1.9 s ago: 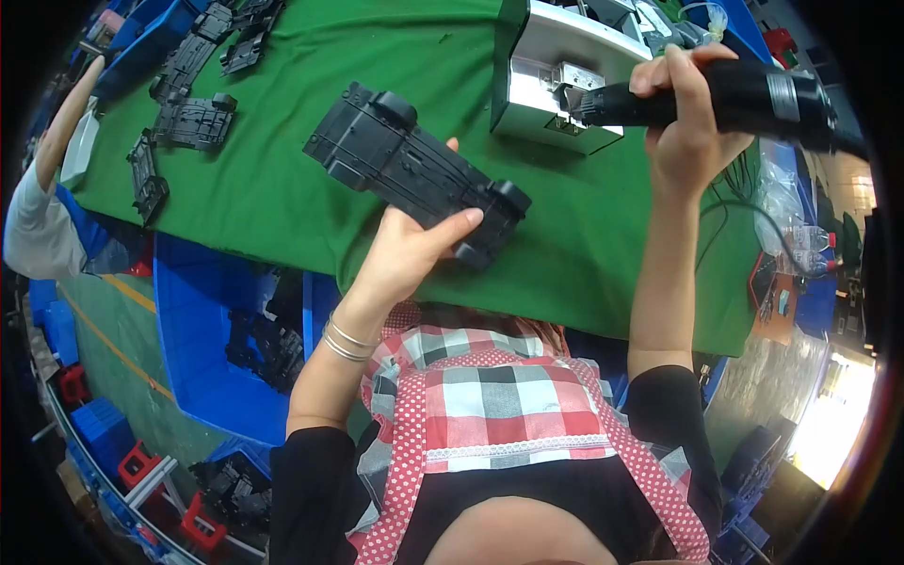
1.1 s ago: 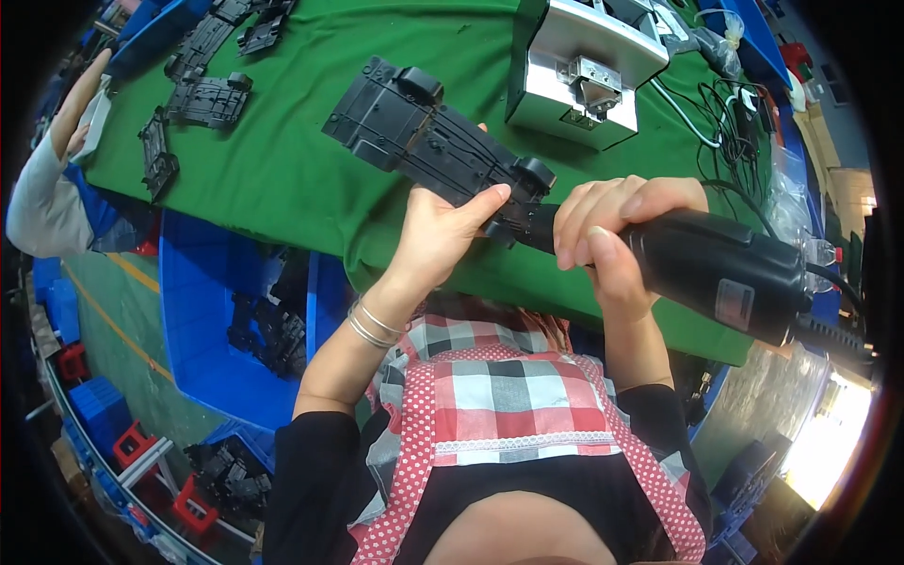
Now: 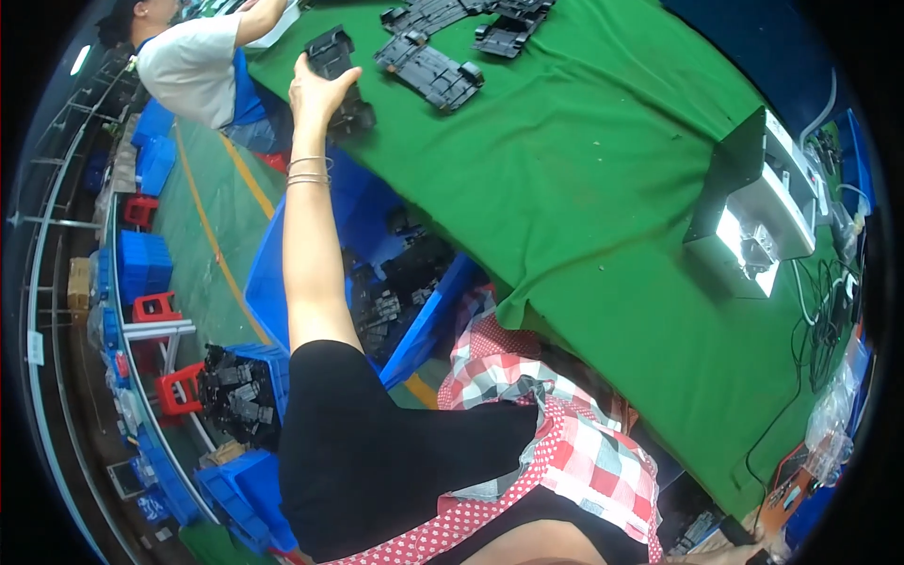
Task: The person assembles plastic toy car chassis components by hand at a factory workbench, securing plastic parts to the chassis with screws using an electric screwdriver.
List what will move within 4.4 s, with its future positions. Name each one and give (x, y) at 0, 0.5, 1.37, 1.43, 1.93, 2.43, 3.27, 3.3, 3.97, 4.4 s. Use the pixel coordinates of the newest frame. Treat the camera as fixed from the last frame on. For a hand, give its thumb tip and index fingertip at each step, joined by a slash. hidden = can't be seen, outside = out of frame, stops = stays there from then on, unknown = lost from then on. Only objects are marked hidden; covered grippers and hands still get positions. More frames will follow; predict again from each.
black electric screwdriver: (792, 442) (817, 407) (839, 284) (831, 300) (805, 348) (862, 334) (838, 285) (838, 277) (799, 354) (830, 347)
black toy car chassis: (339, 85) (436, 141) (650, 325) (653, 324) (661, 328) stops
left hand: (358, 71)/(299, 57) (466, 120)/(392, 52) (659, 281)/(667, 285) (660, 278)/(666, 281) (674, 287)/(675, 287) (663, 293)/(665, 293) (672, 297)/(672, 297) (672, 294)/(672, 294) stops
right hand: (806, 466)/(807, 455) (833, 392)/(836, 374) (829, 248)/(837, 245) (831, 268)/(837, 261) (790, 312)/(811, 298) unknown

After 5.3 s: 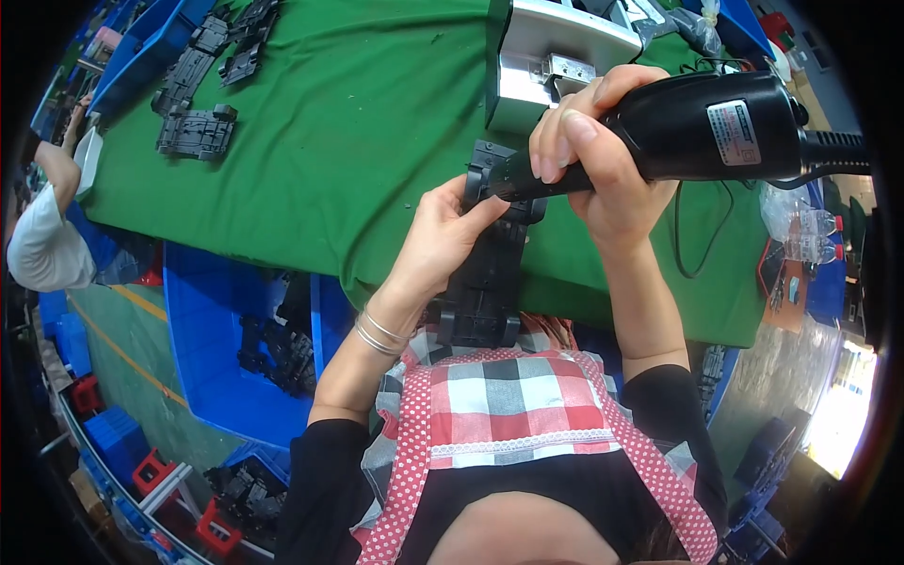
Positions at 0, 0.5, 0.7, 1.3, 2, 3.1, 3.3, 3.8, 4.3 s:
black electric screwdriver: (657, 138) (739, 121) (695, 74) (660, 174) (729, 106) (670, 236) (658, 253) (721, 234) (707, 320)
black toy car chassis: (490, 247) (497, 270) (475, 249) (412, 165) (430, 181) (401, 155) (397, 157) (424, 169) (690, 300)
left hand: (505, 199)/(510, 188) (511, 316)/(531, 288) (488, 314)/(509, 253) (466, 198)/(461, 157) (478, 232)/(476, 179) (468, 186)/(444, 134) (474, 189)/(447, 135) (497, 203)/(467, 143) (588, 308)/(608, 238)
right hand: (569, 119)/(592, 99) (754, 93)/(745, 69) (651, 29)/(666, 26) (603, 153)/(628, 120) (715, 64)/(714, 47) (640, 217)/(681, 169) (617, 228)/(669, 186) (605, 226)/(651, 178) (693, 327)/(706, 309)

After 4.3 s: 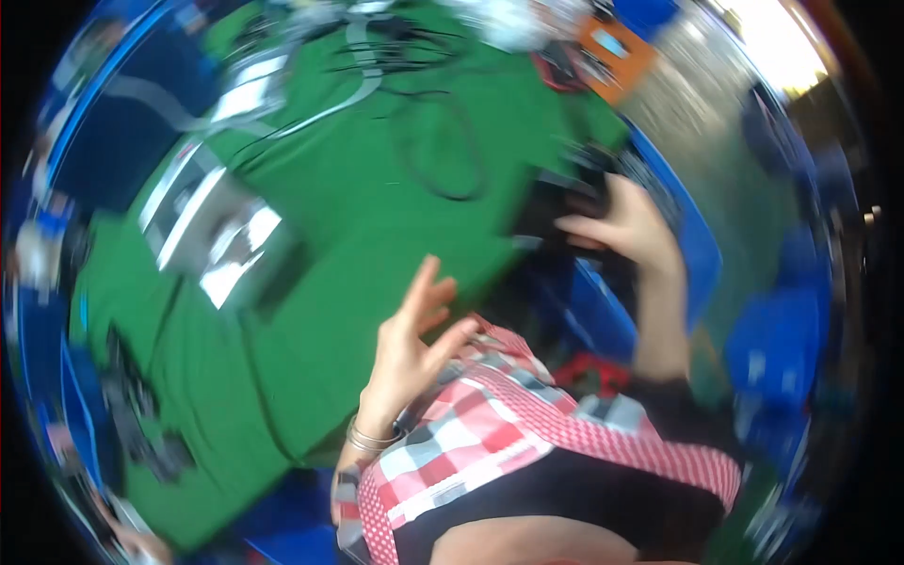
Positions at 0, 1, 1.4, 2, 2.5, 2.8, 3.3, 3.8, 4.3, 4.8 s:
black electric screwdriver: (586, 205) (407, 166) (363, 196) (271, 147) (203, 190) (203, 253) (213, 262) (205, 205) (204, 279) (223, 191)
black toy car chassis: (130, 370) (141, 319) (189, 342) (223, 387) (279, 364) (280, 366) (291, 366) (296, 365) (300, 367) (331, 375)
left hand: (472, 323)/(432, 259) (160, 344)/(122, 340) (185, 322)/(143, 333) (209, 393)/(200, 332) (256, 338)/(268, 318) (263, 334)/(270, 318) (272, 328)/(285, 314) (281, 327)/(293, 313) (291, 327)/(296, 311) (365, 405)/(370, 368)
right hand: (577, 228)/(577, 196) (390, 175)/(389, 151) (348, 218)/(347, 189) (239, 128)/(243, 97) (177, 201)/(176, 181) (190, 265)/(171, 240) (205, 279)/(191, 250) (183, 209)/(177, 193) (199, 312)/(189, 291) (203, 157)/(175, 155)

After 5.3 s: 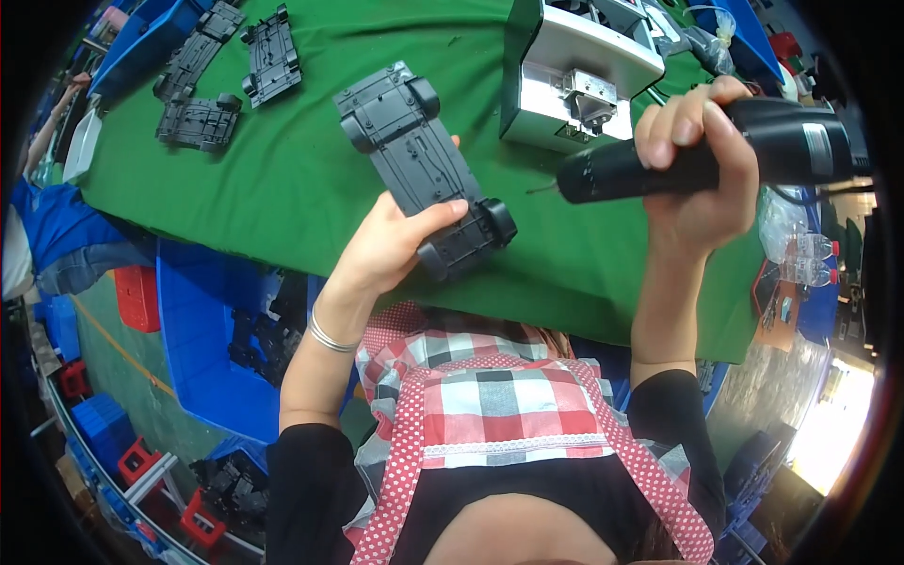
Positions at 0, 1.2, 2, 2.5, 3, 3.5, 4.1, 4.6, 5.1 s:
black electric screwdriver: (706, 155) (714, 99) (653, 225) (711, 299) (741, 399) (768, 248) (727, 109) (707, 150) (732, 175)
black toy car chassis: (425, 169) (420, 162) (444, 164) (720, 260) hidden hidden hidden hidden hidden
black toy car chassis: (270, 56) (270, 56) (270, 56) (270, 56) (283, 50) (308, 110) (460, 234) (485, 244) (496, 248)
left hand: (465, 209)/(457, 154) (471, 207)/(461, 162) (502, 213)/(504, 203) (495, 102)/(479, 86) (269, 12)/(310, 3) (271, 66)/(348, 37) (464, 186)/(478, 161) (496, 199)/(502, 178) (511, 197)/(522, 190)
right hand: (716, 117)/(711, 87) (687, 68)/(697, 58) (556, 221)/(601, 170) (708, 291)/(712, 265) (760, 375)/(757, 376) (806, 232)/(801, 208) (692, 66)/(709, 59) (664, 112)/(682, 91) (727, 136)/(731, 115)

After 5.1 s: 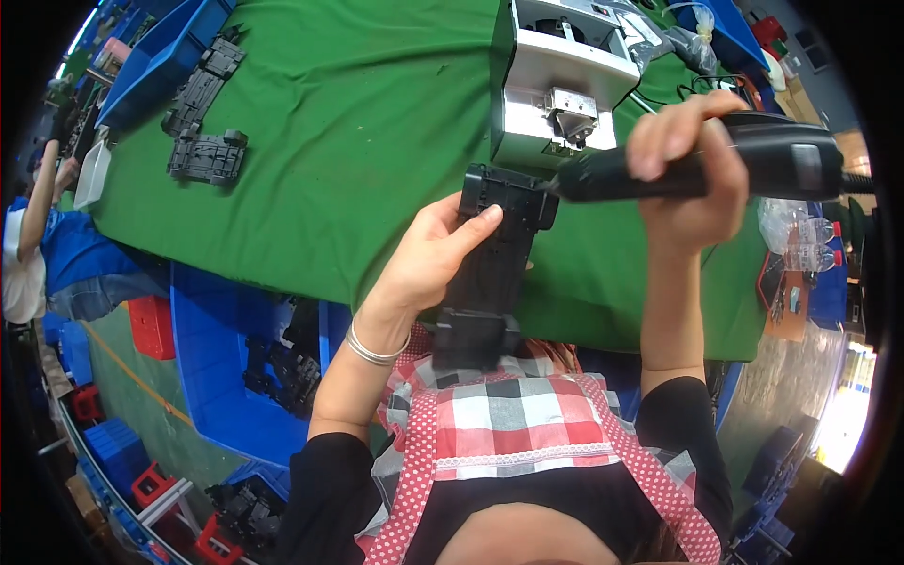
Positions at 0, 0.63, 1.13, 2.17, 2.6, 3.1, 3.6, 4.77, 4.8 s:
black electric screwdriver: (703, 165) (662, 142) (640, 148) (650, 191) (654, 198) (687, 117) (652, 215) (766, 389) (768, 360)
black toy car chassis: (490, 266) (488, 274) (499, 287) (431, 183) (441, 185) (426, 185) (426, 183) (763, 328) (766, 330)
left hand: (498, 215)/(510, 207) (500, 217)/(513, 211) (512, 235)/(526, 233) (466, 225)/(473, 211) (470, 220)/(486, 215) (461, 208)/(482, 211) (467, 204)/(488, 218) (337, 68)/(318, 66) (281, 84)/(255, 86)
right hand: (693, 127)/(696, 105) (619, 110)/(624, 93) (533, 150)/(563, 126) (608, 163)/(634, 114) (641, 189)/(651, 132) (659, 84)/(667, 72) (601, 193)/(636, 153) (775, 360)/(772, 346) (774, 365)/(773, 356)

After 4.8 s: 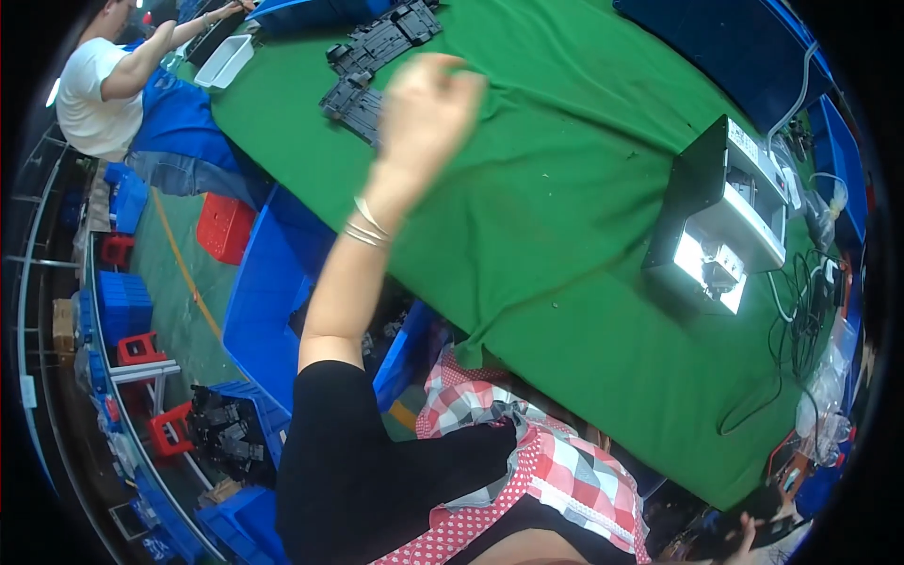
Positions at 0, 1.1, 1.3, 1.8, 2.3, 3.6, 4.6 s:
black electric screwdriver: (742, 534) (799, 395) (820, 358) (801, 342) (769, 362) (816, 377) (796, 354)
black toy car chassis: (359, 109) (456, 206) (551, 296) (598, 336) (603, 342) (587, 356) (604, 349)
left hand: (500, 90)/(470, 75) (455, 160)/(505, 152) (552, 234)/(579, 231) (628, 300)/(630, 294) (643, 309)/(641, 299) (625, 327)/(624, 326) (639, 317)/(641, 318)
right hand: (743, 541)/(747, 532) (842, 400)/(844, 374) (842, 332)/(846, 318) (803, 310)/(811, 292) (751, 329)/(782, 314) (808, 341)/(829, 330) (796, 323)/(807, 304)

